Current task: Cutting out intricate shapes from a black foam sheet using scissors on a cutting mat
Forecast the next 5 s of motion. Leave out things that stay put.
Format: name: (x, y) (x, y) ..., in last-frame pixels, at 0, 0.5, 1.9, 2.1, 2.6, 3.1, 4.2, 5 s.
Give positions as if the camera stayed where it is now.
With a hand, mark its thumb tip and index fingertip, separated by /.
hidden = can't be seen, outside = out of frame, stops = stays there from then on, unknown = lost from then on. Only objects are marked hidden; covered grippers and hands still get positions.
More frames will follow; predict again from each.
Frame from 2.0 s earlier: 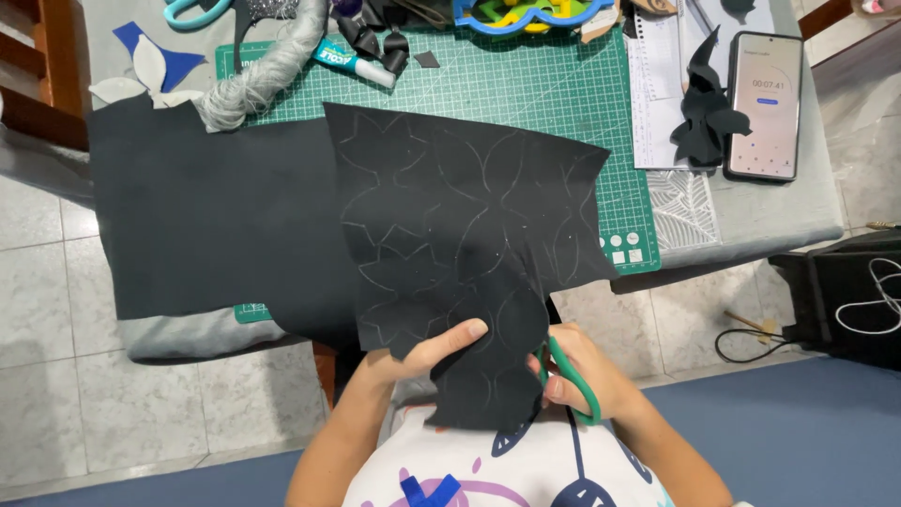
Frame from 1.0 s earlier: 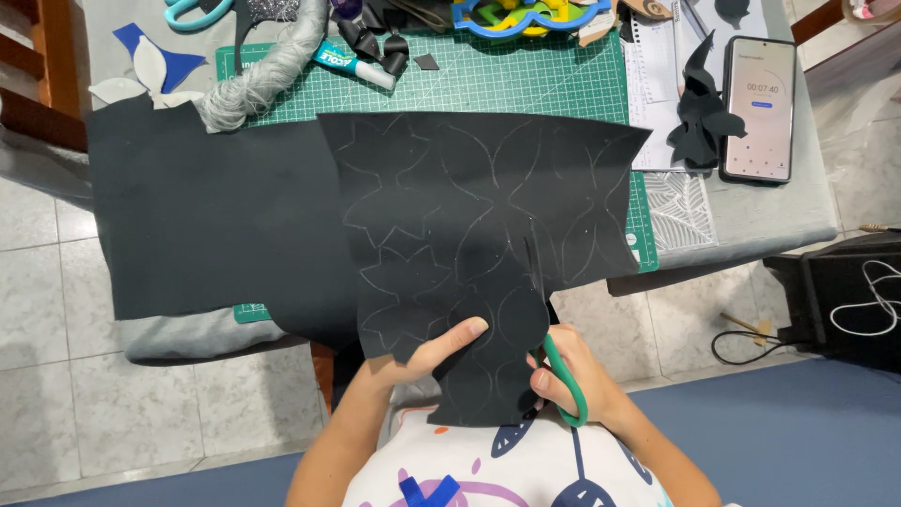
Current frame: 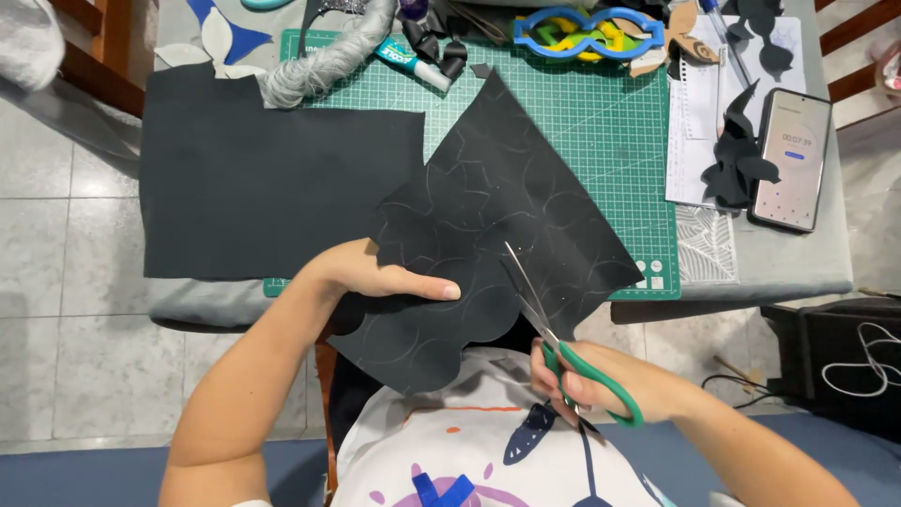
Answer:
green-handled scissors: (548, 335) (536, 330) (547, 306) (545, 287) (529, 300) (557, 322) (512, 302) (519, 298)
black foam sheet with traced shapes: (481, 239) (480, 250) (491, 221) (575, 188) (568, 185) (587, 175) (517, 250) (532, 235)
left hand: (454, 289)/(460, 274) (449, 301)/(450, 277) (421, 187)/(429, 208) (486, 262)/(496, 268) (494, 224)/(476, 255) (517, 235)/(497, 262) (484, 211)/(462, 229) (506, 187)/(486, 207)
right hand: (571, 382)/(561, 395) (545, 366)/(550, 374) (541, 351)/(545, 357) (519, 329)/(503, 322) (500, 331)/(510, 337) (515, 360)/(536, 345) (519, 350)/(502, 350) (542, 318)/(508, 347)

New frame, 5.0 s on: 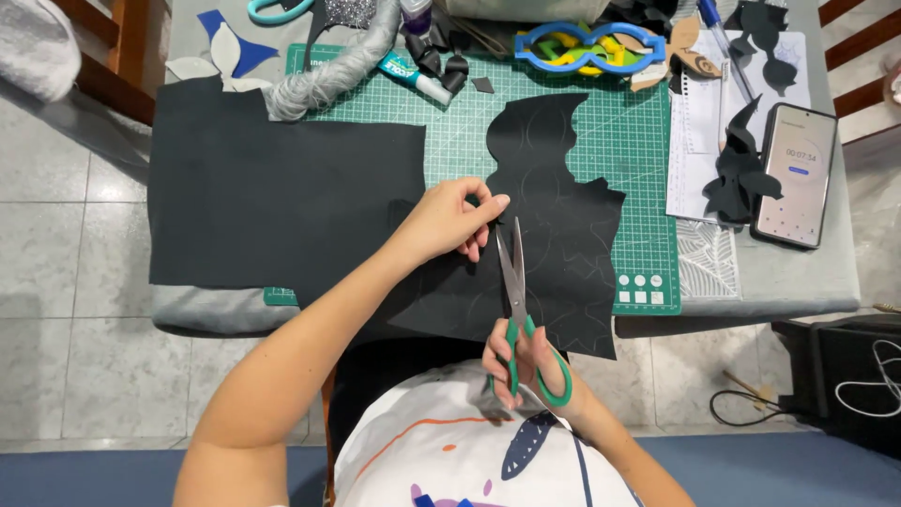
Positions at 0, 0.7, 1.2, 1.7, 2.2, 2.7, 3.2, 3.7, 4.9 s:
green-handled scissors: (518, 310) (522, 320) (522, 309) (518, 304) (520, 309) (522, 314) (525, 319) (518, 328) (519, 338)
left hand: (506, 199)/(487, 218) (507, 206)/(480, 229) (511, 244)/(501, 265) (496, 252)/(495, 263) (504, 261)/(496, 276) (507, 265)/(498, 281) (514, 263)/(519, 273) (507, 278)/(503, 293) (501, 295)/(500, 306)
right hand: (541, 330)/(507, 358) (543, 347)/(507, 371) (540, 345)/(506, 358) (533, 347)/(494, 354) (528, 355)/(509, 359) (519, 359)/(511, 365) (531, 373)/(508, 368) (541, 374)/(488, 381) (522, 388)/(499, 397)

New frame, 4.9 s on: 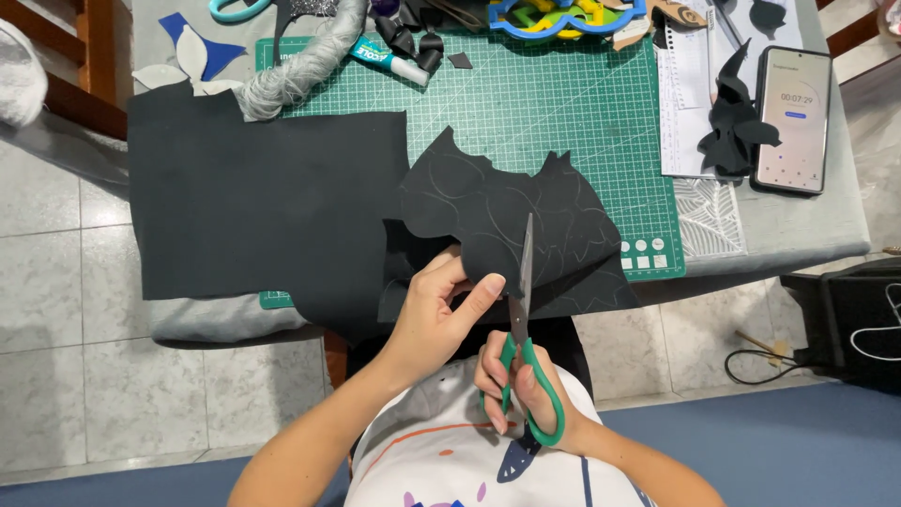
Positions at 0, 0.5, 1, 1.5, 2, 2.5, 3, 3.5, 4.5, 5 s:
green-handled scissors: (518, 321) (520, 313) (524, 314) (530, 310) (539, 307) (548, 304) (554, 298) (556, 292) (569, 283) (586, 277)
black foam sheet with traced shapes: (518, 232) (518, 231) (520, 218) (521, 221) (526, 217) (536, 217) (563, 218) (576, 212) (585, 215) (611, 218)
left hand: (495, 279)/(496, 290) (493, 281)/(494, 293) (501, 266)/(494, 284) (510, 268)/(489, 295) (513, 264)/(501, 288) (513, 267)/(495, 288) (518, 250)/(500, 205) (528, 253)/(495, 162) (540, 254)/(530, 152) (555, 241)/(556, 143)
right hand: (525, 372)/(504, 383) (535, 366)/(507, 370) (522, 369)/(513, 371) (535, 367)/(518, 364) (541, 368)/(533, 364) (548, 370)/(546, 363) (537, 370)/(531, 355) (557, 358)/(545, 345) (570, 357)/(573, 342) (592, 357)/(577, 335)

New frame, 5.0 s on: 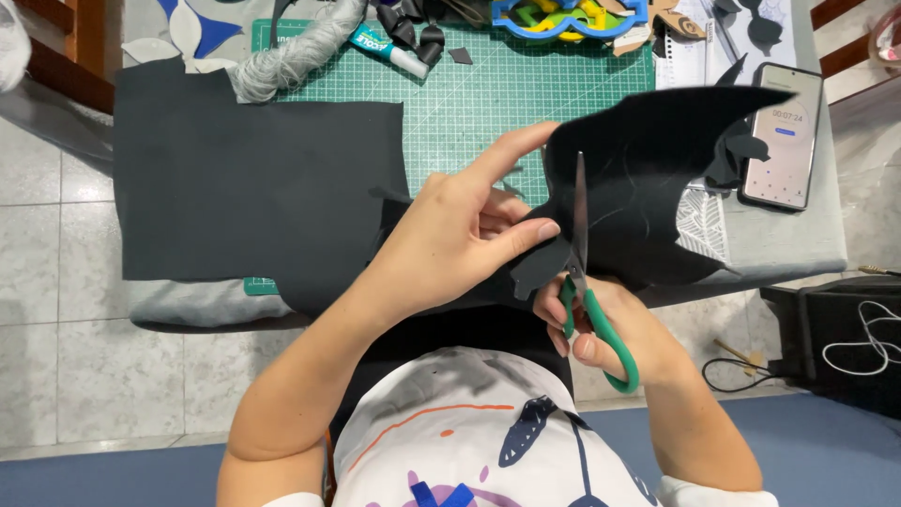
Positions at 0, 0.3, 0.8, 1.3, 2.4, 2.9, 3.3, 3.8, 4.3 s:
green-handled scissors: (577, 268) (578, 261) (577, 239) (576, 238) (569, 237) (533, 245) (523, 244) (535, 242) (535, 247)
black foam sheet with traced shapes: (605, 208) (607, 206) (602, 191) (588, 197) (554, 225) (554, 199) (550, 197) (563, 193) (557, 199)
left hand: (549, 229)/(556, 130) (551, 225)/(559, 126) (549, 213)/(568, 108) (547, 211)/(573, 105) (523, 194)/(528, 201) (514, 213)/(521, 223) (509, 216)/(508, 223) (512, 182)/(512, 196) (508, 184)/(511, 195)
right hand: (579, 346)/(565, 327) (578, 335)/(577, 325) (586, 313)/(581, 306) (579, 308)/(585, 304) (564, 303)/(572, 308) (521, 315)/(510, 315) (512, 306)/(501, 306) (527, 310)/(505, 304) (515, 302)/(516, 309)

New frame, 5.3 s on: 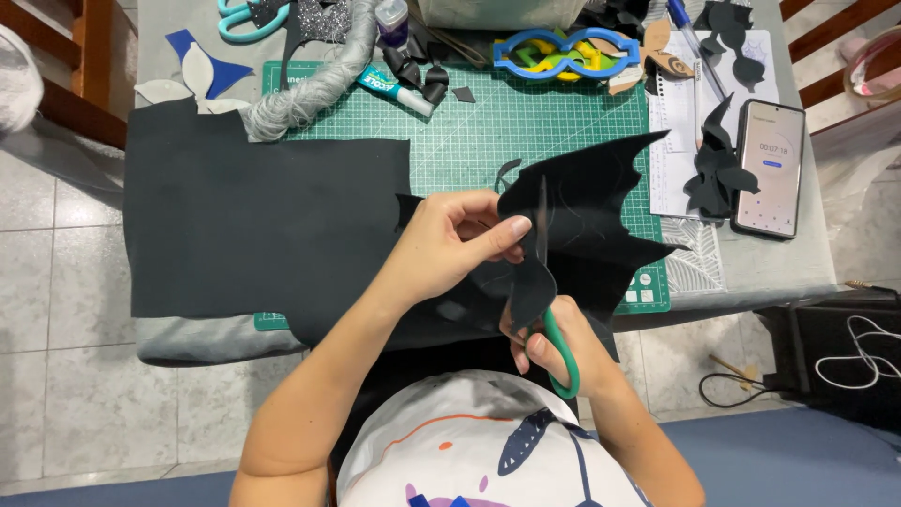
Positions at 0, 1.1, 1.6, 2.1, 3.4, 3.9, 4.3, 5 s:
green-handled scissors: (542, 284) (530, 289) (522, 285) (519, 284) (529, 278) (536, 279) (544, 278) (554, 281)
black foam sheet with traced shapes: (563, 246) (545, 249) (541, 247) (539, 244) (540, 245) (540, 240) (542, 245) (543, 250)
left hand: (524, 225)/(522, 234) (524, 248)/(499, 271) (516, 246)/(484, 268) (510, 243)/(491, 263) (513, 246)/(509, 256) (512, 242)/(510, 251) (511, 247)/(511, 258) (528, 244)/(527, 255)
right hand: (527, 336)/(523, 344) (537, 336)/(499, 292) (529, 329)/(494, 332) (524, 328)/(497, 338) (537, 321)/(503, 328) (527, 319)/(515, 336) (543, 322)/(520, 331) (557, 325)/(542, 336)

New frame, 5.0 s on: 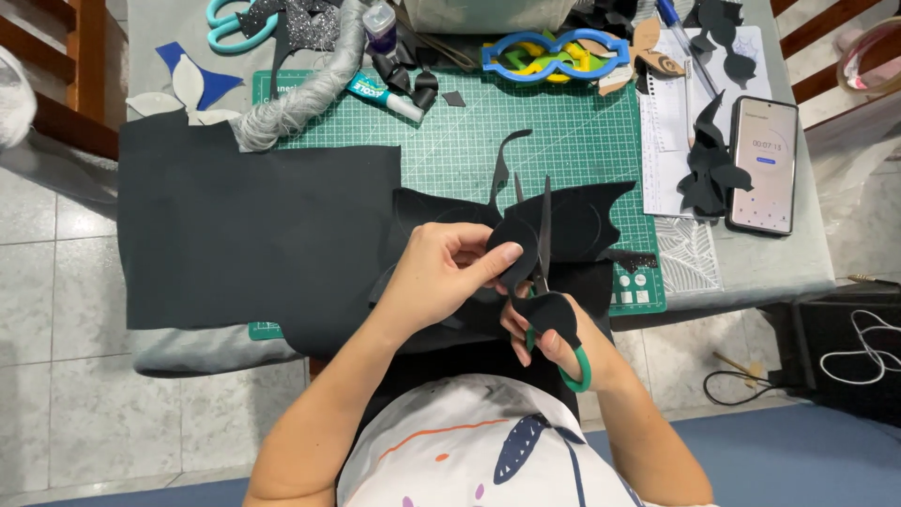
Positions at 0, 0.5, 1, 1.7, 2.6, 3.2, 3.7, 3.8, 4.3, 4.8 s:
green-handled scissors: (543, 287) (547, 285) (549, 283) (553, 282) (554, 280) (535, 276) (533, 272) (535, 271) (554, 248) (565, 243)
black foam sheet with traced shapes: (532, 256) (530, 260) (527, 268) (520, 272) (518, 276) (527, 272) (522, 272) (522, 272) (512, 277) (512, 278)
left hand: (516, 251)/(516, 261) (515, 245)/(514, 253) (513, 243)/(511, 252) (525, 243)/(527, 249) (522, 241)/(525, 247) (515, 240)/(521, 249) (513, 243)/(521, 251) (515, 241)/(522, 250) (510, 226)/(510, 225) (507, 222)/(506, 218)
right hand: (546, 333)/(534, 343) (542, 340)/(544, 346) (547, 341)/(539, 341) (553, 355)/(548, 337) (538, 347)/(561, 343) (524, 337)/(509, 327) (515, 321)/(506, 331) (518, 321)/(514, 330) (544, 319)/(569, 303) (557, 303)/(587, 295)

